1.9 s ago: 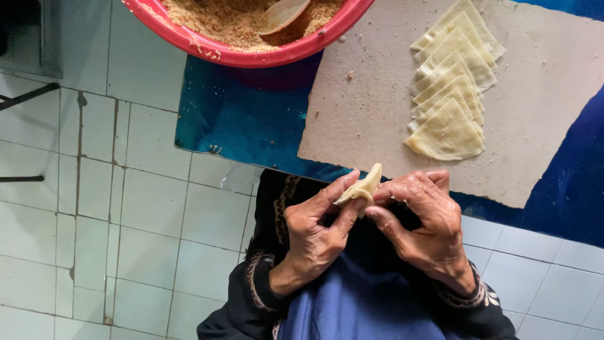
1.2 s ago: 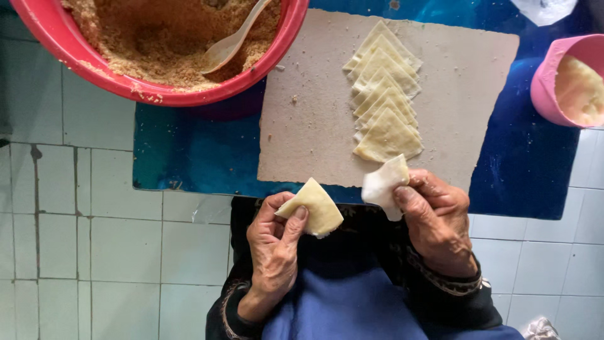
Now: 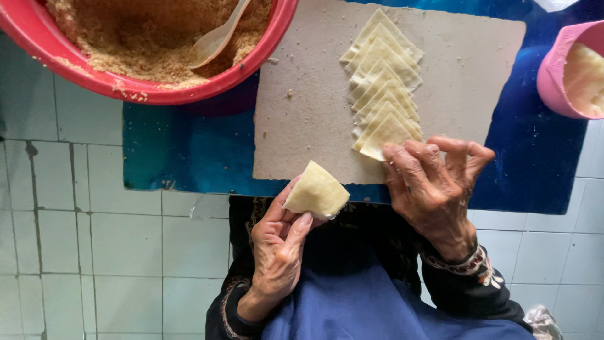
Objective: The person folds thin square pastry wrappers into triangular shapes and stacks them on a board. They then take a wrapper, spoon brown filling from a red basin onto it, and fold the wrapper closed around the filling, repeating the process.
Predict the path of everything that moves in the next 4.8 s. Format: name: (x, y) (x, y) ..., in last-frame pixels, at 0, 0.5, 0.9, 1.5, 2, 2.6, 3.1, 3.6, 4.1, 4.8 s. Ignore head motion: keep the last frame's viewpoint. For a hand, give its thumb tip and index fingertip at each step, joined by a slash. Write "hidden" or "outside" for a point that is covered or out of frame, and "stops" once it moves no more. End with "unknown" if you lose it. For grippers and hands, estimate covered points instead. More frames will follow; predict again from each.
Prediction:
bunch of folded pastry wrappers: (316, 192) (300, 189) (309, 185) (308, 185) (306, 200) (301, 193) (305, 183) (309, 178) (315, 181) (318, 180)
triangular folded pastry wrapper: (389, 140) (366, 141) (366, 141) (366, 141) (366, 141) hidden hidden hidden hidden hidden
triangular folded pastry wrapper: hidden hidden hidden hidden (370, 177) (375, 138) (371, 146) (378, 143) stops
left hand: (311, 215)/(304, 177) (303, 216)/(291, 177) (305, 208)/(298, 174) (312, 202)/(300, 172) (298, 207)/(293, 182) (293, 200)/(288, 177) (298, 196)/(292, 168) (310, 200)/(295, 165) (318, 204)/(303, 165) (324, 197)/(306, 162)
right hand: (387, 158)/(388, 149) (305, 207)/(304, 198) (313, 212)/(315, 196) (313, 210)/(317, 192) (392, 172)/(384, 163) (382, 152)/(379, 151) (365, 161)/(371, 154) (311, 207)/(315, 190) (325, 198)/(327, 188) (339, 189)/(342, 180)

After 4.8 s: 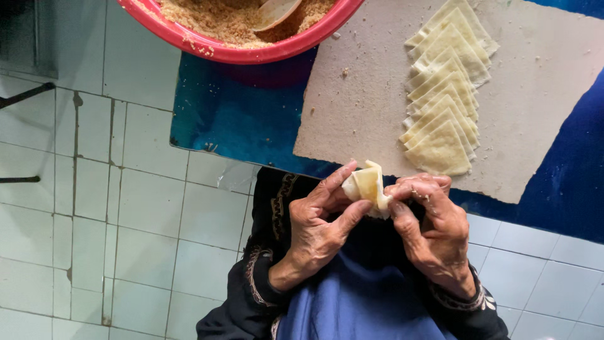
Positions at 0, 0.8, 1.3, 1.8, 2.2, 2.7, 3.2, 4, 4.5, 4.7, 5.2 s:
left hand: (368, 207)/(353, 162) (370, 205)/(356, 167) (368, 200)/(352, 159) (369, 206)/(348, 157) (366, 200)/(350, 168) (360, 190)/(360, 176) (358, 193)/(358, 178) (361, 203)/(358, 171) (353, 196)/(350, 170) stops
right hand: (389, 202)/(395, 192) (395, 205)/(398, 194) (387, 205)/(394, 186) (375, 204)/(391, 182) (378, 202)/(384, 192) (373, 201)/(380, 192) (370, 201)/(376, 191) (368, 194)/(377, 187) (357, 209)/(377, 191) (362, 202)/(377, 188) (373, 196)/(379, 186)

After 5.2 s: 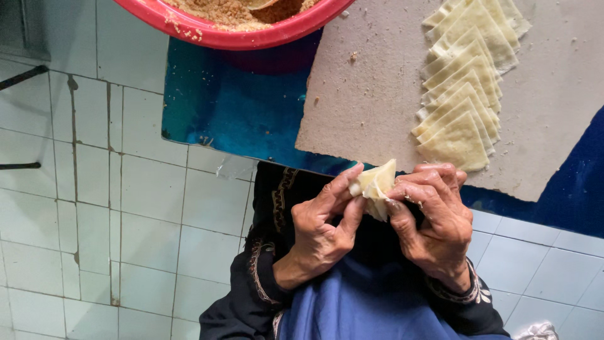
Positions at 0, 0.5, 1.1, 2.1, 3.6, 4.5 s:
bunch of folded pastry wrappers: (375, 185) (383, 189) (362, 210) (363, 197) (367, 190) (378, 192)
triangular folded pastry wrapper: hidden hidden (455, 212) (476, 154) (455, 151) (466, 149)
left hand: (365, 198)/(358, 164) (376, 204)/(369, 181) (347, 215)/(343, 183) (349, 204)/(343, 175) (356, 197)/(351, 168) (377, 207)/(366, 167)
right hand: (386, 198)/(395, 189) (379, 209)/(398, 196) (486, 221)/(477, 201) (469, 175)/(476, 173) (475, 132)/(491, 134) (399, 208)/(410, 197)

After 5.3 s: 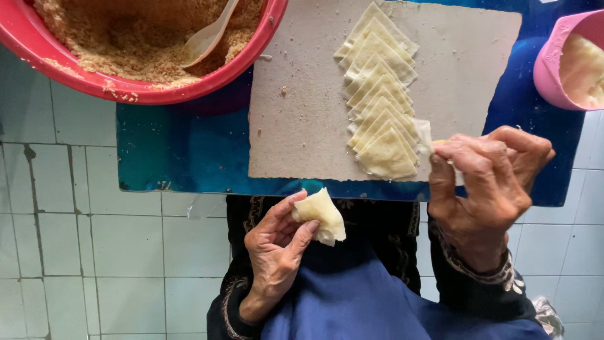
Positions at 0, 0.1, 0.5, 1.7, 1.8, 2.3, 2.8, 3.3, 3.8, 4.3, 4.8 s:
bunch of folded pastry wrappers: (320, 214) (317, 214) (322, 214) (326, 206) (326, 208) (332, 214) (308, 214) (313, 213) (323, 211) (332, 211) (329, 225)
triangular folded pastry wrapper: (425, 142) (394, 145) (392, 159) (388, 165) (388, 165) (388, 165) (388, 165) hidden hidden hidden hidden
triangular folded pastry wrapper: hidden hidden hidden hidden hidden hidden (404, 185) (392, 168) (395, 170) stops
left hand: (316, 224)/(303, 193) (315, 223)/(303, 193) (323, 223)/(311, 193) (327, 223)/(305, 183) (334, 230)/(309, 186) (341, 230)/(315, 196) (313, 223)/(294, 190) (320, 219)/(302, 190) (324, 217)/(312, 188) (338, 226)/(322, 190) (324, 232)/(312, 201)
right hand: (428, 149)/(437, 150) (415, 155)/(419, 152) (397, 177)/(395, 172) (341, 226)/(345, 213) (343, 223)/(348, 212) (348, 227)/(357, 211) (418, 195)/(427, 184) (397, 182)/(400, 180) (385, 193)/(403, 183) (342, 230)/(355, 212) (406, 219)/(409, 210)

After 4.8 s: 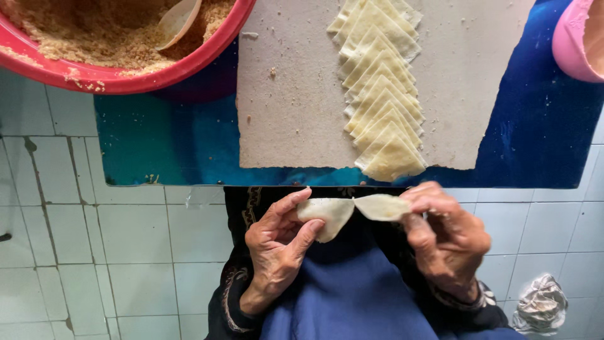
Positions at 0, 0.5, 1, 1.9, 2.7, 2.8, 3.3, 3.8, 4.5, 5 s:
bunch of folded pastry wrappers: (327, 215) (322, 209) (327, 208) (379, 210) (402, 170) stops
triangular folded pastry wrapper: (382, 207) (397, 160) (396, 163) (402, 165) hidden hidden hidden hidden hidden hidden
left hand: (319, 225)/(306, 192) (324, 216)/(310, 186) (330, 216)/(317, 185) (374, 218)/(360, 183) (385, 193)/(386, 168) (382, 196)/(381, 171) (426, 159)/(414, 54) (427, 161)/(414, 69) (425, 157)/(415, 60) (422, 170)/(422, 59)
right hand: (405, 211)/(408, 202) (408, 177)/(408, 174) (395, 181)/(403, 174) (405, 208)/(410, 194) (408, 160)/(434, 147) (404, 154)/(427, 147) (420, 168)/(429, 155) (509, 176)/(522, 159) (568, 76)/(601, 62) (572, 74)/outside

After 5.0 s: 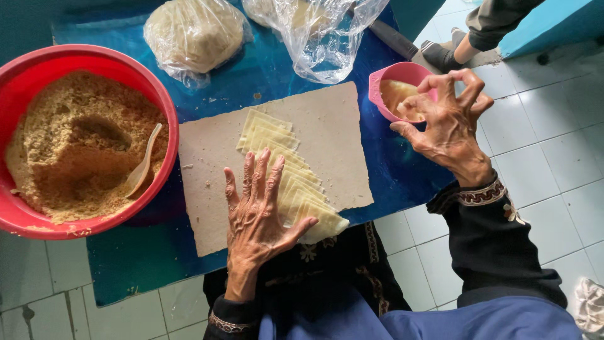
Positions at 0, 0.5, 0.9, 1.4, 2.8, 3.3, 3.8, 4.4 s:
left hand: (317, 219)/(279, 156) (318, 216)/(279, 155) (317, 216)/(279, 155) (318, 221)/(279, 156) (310, 222)/(247, 151) (305, 216)/(252, 147) (277, 169)/(241, 119) (269, 162)/(235, 116)
right hand: (390, 130)/(406, 119) (389, 134)/(404, 121) (398, 135)/(412, 120) (388, 145)/(402, 126) (270, 174)/(285, 126) (258, 147)/(273, 103) (262, 132)/(276, 91) (246, 93)/(259, 57)

